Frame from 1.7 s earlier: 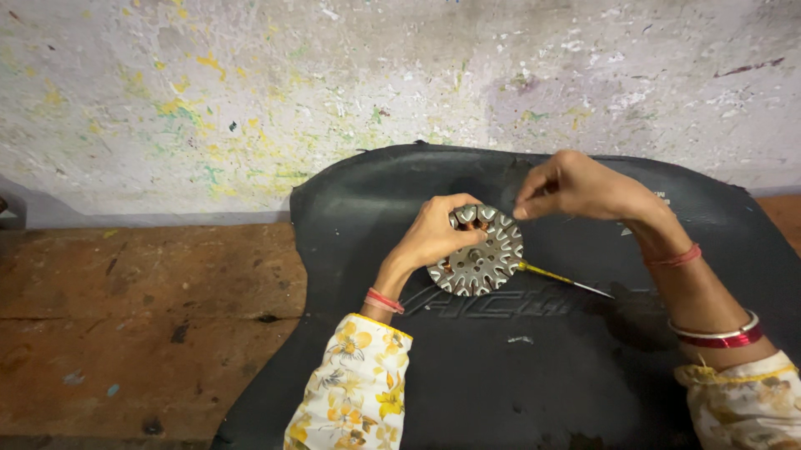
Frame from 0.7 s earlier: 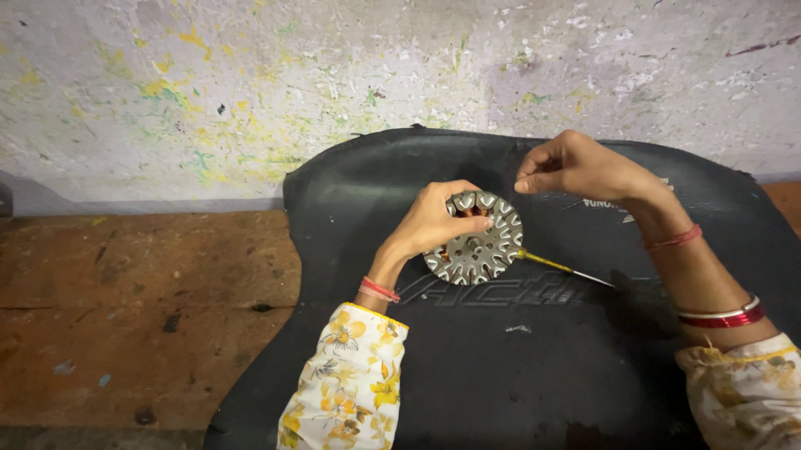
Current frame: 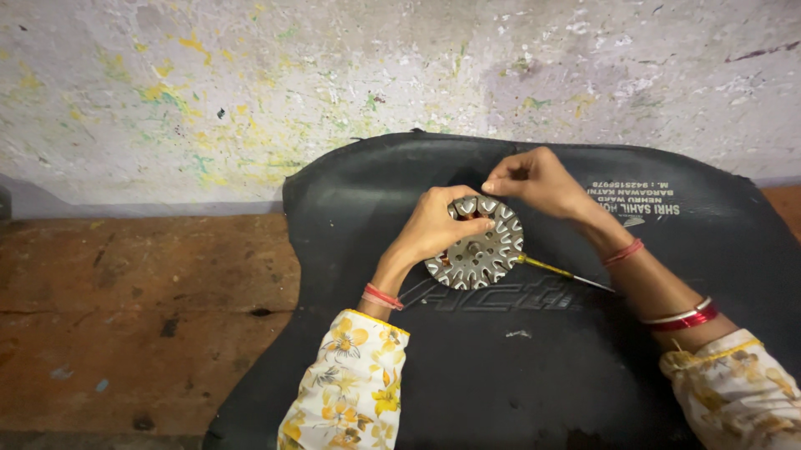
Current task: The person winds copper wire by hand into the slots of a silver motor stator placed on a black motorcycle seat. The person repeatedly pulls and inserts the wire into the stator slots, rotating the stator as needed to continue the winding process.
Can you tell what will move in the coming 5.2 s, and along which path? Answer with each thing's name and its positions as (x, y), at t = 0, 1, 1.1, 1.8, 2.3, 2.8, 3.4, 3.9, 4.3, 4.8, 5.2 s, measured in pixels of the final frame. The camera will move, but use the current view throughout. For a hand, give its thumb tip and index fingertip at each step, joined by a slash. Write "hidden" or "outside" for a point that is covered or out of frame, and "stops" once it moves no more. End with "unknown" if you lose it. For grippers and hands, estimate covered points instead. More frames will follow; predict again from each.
thin copper wire: (484, 193) (484, 186) (486, 184) (476, 184) (480, 188) (484, 211) (497, 250) (515, 202) (502, 190) (486, 197) (484, 195)
left hand: (488, 225)/(483, 209) (450, 175)/(458, 190) (445, 169)/(461, 188) (446, 168)/(479, 195) (447, 170)/(476, 188) (451, 179)/(471, 203) (457, 182)/(459, 191) (483, 229)/(479, 222) (483, 229)/(482, 221) (480, 200)/(485, 199) (457, 183)/(473, 200)
right hand: (489, 188)/(491, 189) (487, 181)/(493, 186) (492, 180)/(498, 187) (483, 179)/(482, 182) (486, 184)/(488, 184) (496, 211)/(486, 201) (507, 256)/(489, 249) (527, 203)/(516, 196) (515, 174)/(513, 172) (495, 194)/(492, 193) (492, 189)/(491, 189)

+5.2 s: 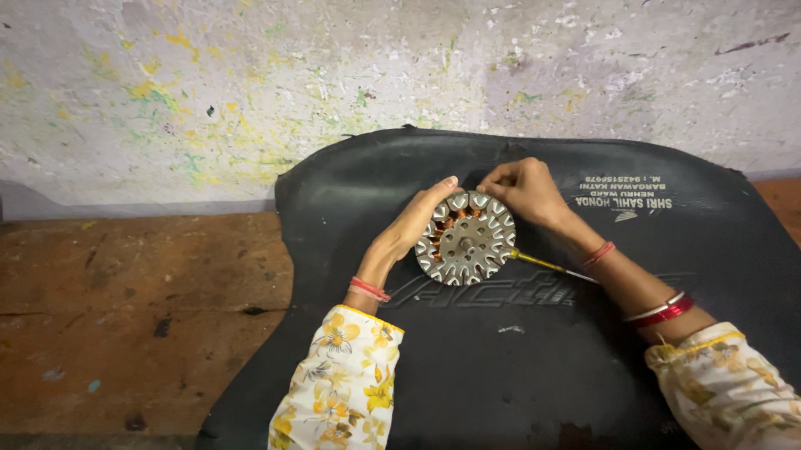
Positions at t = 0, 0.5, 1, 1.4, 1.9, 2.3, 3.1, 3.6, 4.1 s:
thin copper wire: (477, 191) (473, 190) (479, 191) (472, 206) (484, 233) (507, 197) (476, 190) hidden hidden
left hand: (450, 179)/(466, 197) (461, 192)/(452, 204) (451, 185)/(447, 195) (448, 189)/(448, 194) (473, 207)/(463, 187) (468, 217)/(466, 195) (472, 214)/(471, 188) (448, 180)/(475, 194) (465, 192)/(458, 210)
right hand: (485, 186)/(484, 185) (480, 184)/(481, 183) (488, 187)/(485, 186) (484, 205)/(476, 200) (493, 236)/(484, 233) (517, 195)/(509, 188) (481, 193)/(479, 194) (486, 213)/(477, 215) (591, 279)/(590, 292)

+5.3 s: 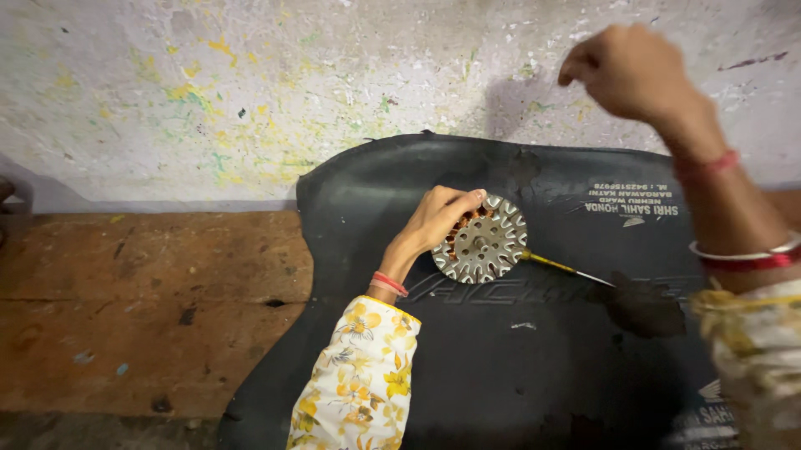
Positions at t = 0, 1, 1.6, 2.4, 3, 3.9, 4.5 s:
left hand: (480, 193)/(472, 214) (463, 174)/(465, 216) (455, 175)/(464, 204) (454, 164)/(494, 197) (453, 165)/(466, 180) (471, 187)/(479, 200) (473, 184)/(483, 201)
right hand: (575, 68)/(564, 77) (498, 227)/(478, 218) (501, 225)/(489, 217) (499, 195)/(492, 199) (498, 189)/(494, 182) (505, 198)/(497, 189) (506, 199)/(498, 190)

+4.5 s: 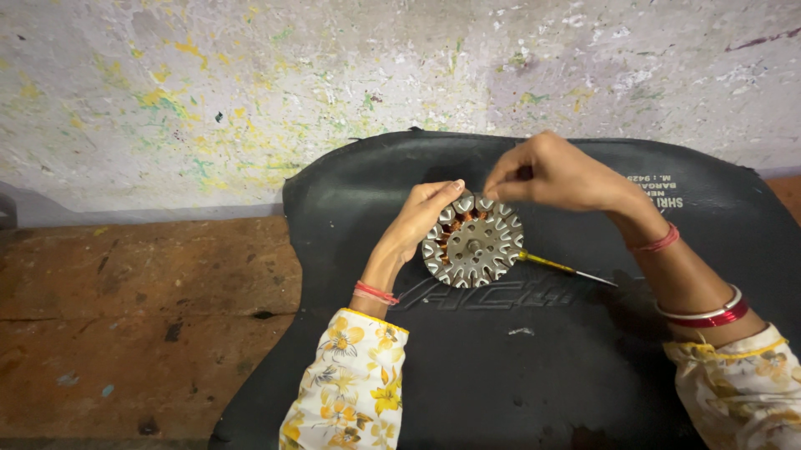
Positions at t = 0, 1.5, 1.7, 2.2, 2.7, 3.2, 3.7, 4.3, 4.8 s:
thin copper wire: (484, 198) (499, 189) (487, 192) (485, 185) (477, 194) (487, 213) (504, 203) (492, 185) (478, 191)
left hand: (460, 183)/(472, 201) (484, 221)/(478, 213) (484, 223)/(478, 214) (453, 183)/(455, 190) (457, 192)/(456, 195) (458, 187)/(456, 191) (477, 220)/(469, 213) (481, 223)/(471, 216) (457, 184)/(465, 196)
right hand: (493, 199)/(485, 190) (508, 183)/(504, 176) (497, 190)/(494, 185) (490, 182)/(493, 179) (486, 194)/(480, 187) (498, 217)/(486, 209) (513, 205)/(504, 199) (500, 181)/(498, 177) (486, 189)/(484, 187)

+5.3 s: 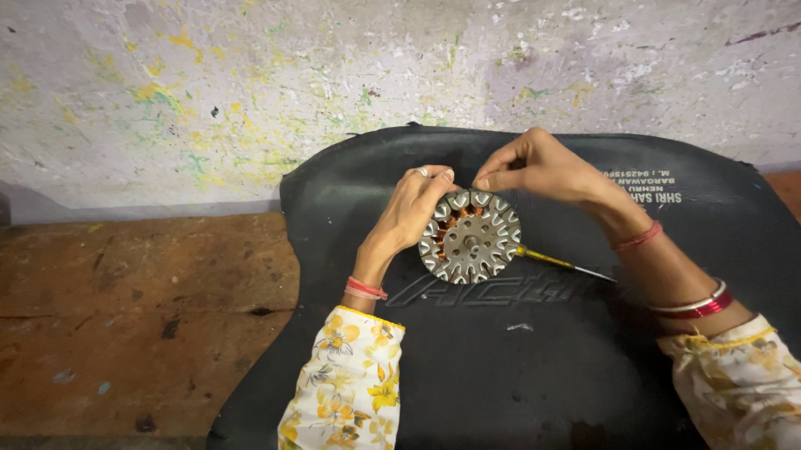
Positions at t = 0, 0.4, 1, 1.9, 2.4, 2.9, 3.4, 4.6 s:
thin copper wire: (474, 188) (482, 198) (481, 197) (510, 235) (491, 183) hidden hidden (529, 146)
left hand: (448, 171)/(451, 185) (453, 178)/(451, 189) (455, 177)/(443, 201) (473, 215)/(465, 205) (476, 218)/(466, 210) (446, 175)/(471, 194) (458, 192)/(450, 199) (459, 191)/(457, 190)
right hand: (485, 187)/(477, 181) (492, 199)/(482, 192) (491, 198)/(482, 191) (524, 238)/(506, 233) (501, 178)/(496, 172) (483, 200)/(477, 200) (579, 257)/(572, 268) (540, 136)/(541, 133)

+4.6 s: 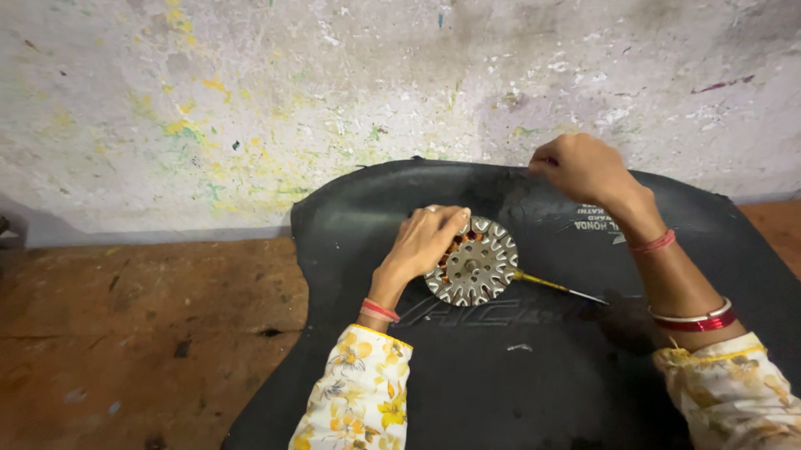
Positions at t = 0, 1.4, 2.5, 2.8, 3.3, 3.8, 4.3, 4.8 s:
thin copper wire: (523, 176) (476, 206) (546, 247) (559, 233) (548, 231) (527, 222) (517, 247) (512, 249)
left hand: (459, 218)/(457, 217) (453, 210)/(459, 212) (445, 210)/(454, 225) (445, 204)/(458, 223) (482, 247)/(468, 232) (483, 253)/(481, 248) (492, 261)/(484, 249) (484, 233)/(481, 223)
right hand: (533, 168)/(533, 165) (488, 203)/(483, 193) (604, 269)/(599, 267) (607, 231)/(606, 242) (581, 224)/(582, 229) (545, 219)/(537, 211) (531, 247)/(520, 244) (525, 254)/(515, 248)

